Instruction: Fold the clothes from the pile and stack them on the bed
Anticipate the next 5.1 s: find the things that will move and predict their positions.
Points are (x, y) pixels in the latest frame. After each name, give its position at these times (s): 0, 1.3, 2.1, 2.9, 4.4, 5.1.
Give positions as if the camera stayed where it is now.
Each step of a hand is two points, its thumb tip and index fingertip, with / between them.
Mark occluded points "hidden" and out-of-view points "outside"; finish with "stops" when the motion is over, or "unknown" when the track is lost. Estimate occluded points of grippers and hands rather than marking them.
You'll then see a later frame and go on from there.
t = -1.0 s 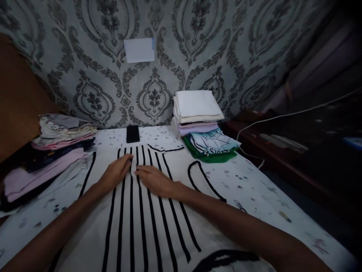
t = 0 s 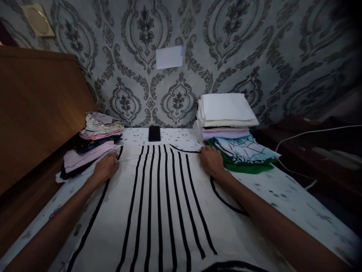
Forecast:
white sleeveless top with black stripes: (158, 198) (157, 192) (164, 192) (163, 207) (159, 206) (160, 195)
left hand: (117, 161)/(118, 157) (137, 150)/(136, 144) (165, 210)/(172, 193) outside (130, 219)/(137, 195) (138, 152)/(138, 146)
right hand: (200, 153)/(199, 153) (165, 150)/(162, 144) (216, 182)/(210, 170) outside (196, 214)/(192, 192) (191, 157)/(189, 154)

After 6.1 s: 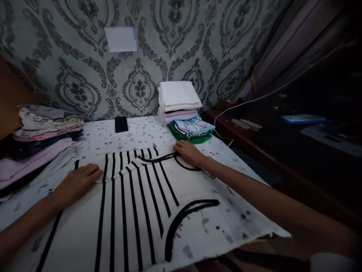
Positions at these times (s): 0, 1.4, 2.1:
white sleeveless top with black stripes: (129, 195) (132, 200) (128, 203)
right hand: (180, 149)/(175, 150) (142, 163)/(135, 164) (167, 156)/(164, 154)

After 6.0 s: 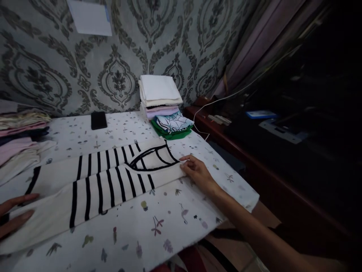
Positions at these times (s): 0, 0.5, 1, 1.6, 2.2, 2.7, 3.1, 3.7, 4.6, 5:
white sleeveless top with black stripes: (105, 180) (103, 180) (106, 179) (107, 180) (108, 179) (108, 179) (109, 178) (111, 176) (105, 178) (106, 178)
right hand: (179, 163)/(179, 161) (180, 171)/(179, 166) (125, 175)/(130, 174) (163, 138)/(164, 142) (160, 134)/(160, 137) (158, 137)/(159, 139) (158, 134)/(159, 135) (134, 165)/(122, 166) (124, 175)/(126, 166) (131, 178)/(129, 167)

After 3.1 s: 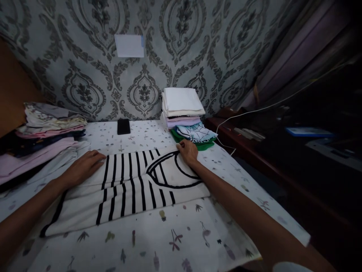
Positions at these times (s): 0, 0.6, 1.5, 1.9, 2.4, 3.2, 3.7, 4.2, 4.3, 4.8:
left hand: (104, 162)/(106, 159) (110, 181)/(114, 178) (73, 189)/(71, 184) (69, 197)/(70, 188) (72, 192)/(74, 182) (63, 188)/(69, 184) (125, 183)/(129, 178) (136, 176)/(136, 178) stops
right hand: (178, 144)/(179, 145) (154, 173)/(142, 172) (146, 181)/(147, 172) (151, 186)/(149, 174) (150, 174)/(149, 176) (150, 175)/(150, 177) (168, 176)/(163, 168) (158, 180)/(149, 176) (158, 181)/(149, 177) (153, 169)/(158, 168)

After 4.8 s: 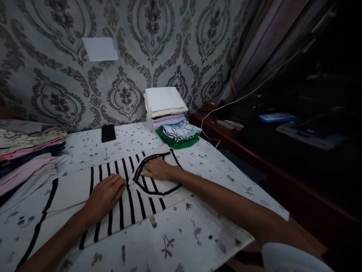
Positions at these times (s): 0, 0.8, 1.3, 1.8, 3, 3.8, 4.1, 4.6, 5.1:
left hand: (123, 184)/(125, 187) (124, 187)/(129, 186) (120, 195)/(127, 189) (55, 199)/(60, 197) (76, 219)/(76, 190) (145, 197)/(148, 175) (146, 187)/(152, 170) (167, 148)/(166, 145) (163, 148)/(168, 143)
right hand: (141, 175)/(147, 172) (162, 159)/(161, 151) (161, 153)/(158, 148) (135, 179)/(130, 174) (125, 189)/(123, 186) (189, 180)/(190, 182) (192, 176)/(192, 175) (194, 184)/(198, 189) (190, 182)/(194, 187)

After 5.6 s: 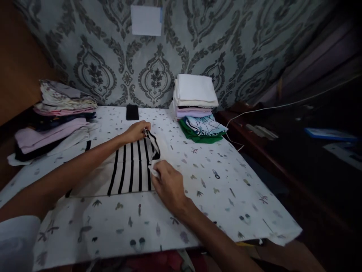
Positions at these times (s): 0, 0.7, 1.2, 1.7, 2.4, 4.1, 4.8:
white sleeveless top with black stripes: (127, 165) (130, 165) (131, 166) (132, 166) (129, 165) (143, 161) (125, 161)
left hand: (145, 135)/(148, 133) (142, 137)/(140, 135) (144, 139)/(145, 132) (138, 158)/(146, 157) (149, 164)/(150, 151) unknown
right hand: (159, 174)/(154, 174) (145, 182)/(140, 185) (149, 161)/(144, 158) (155, 150)/(152, 144) (154, 164)/(150, 161) (178, 174)/(187, 181) (129, 189)/(118, 186)

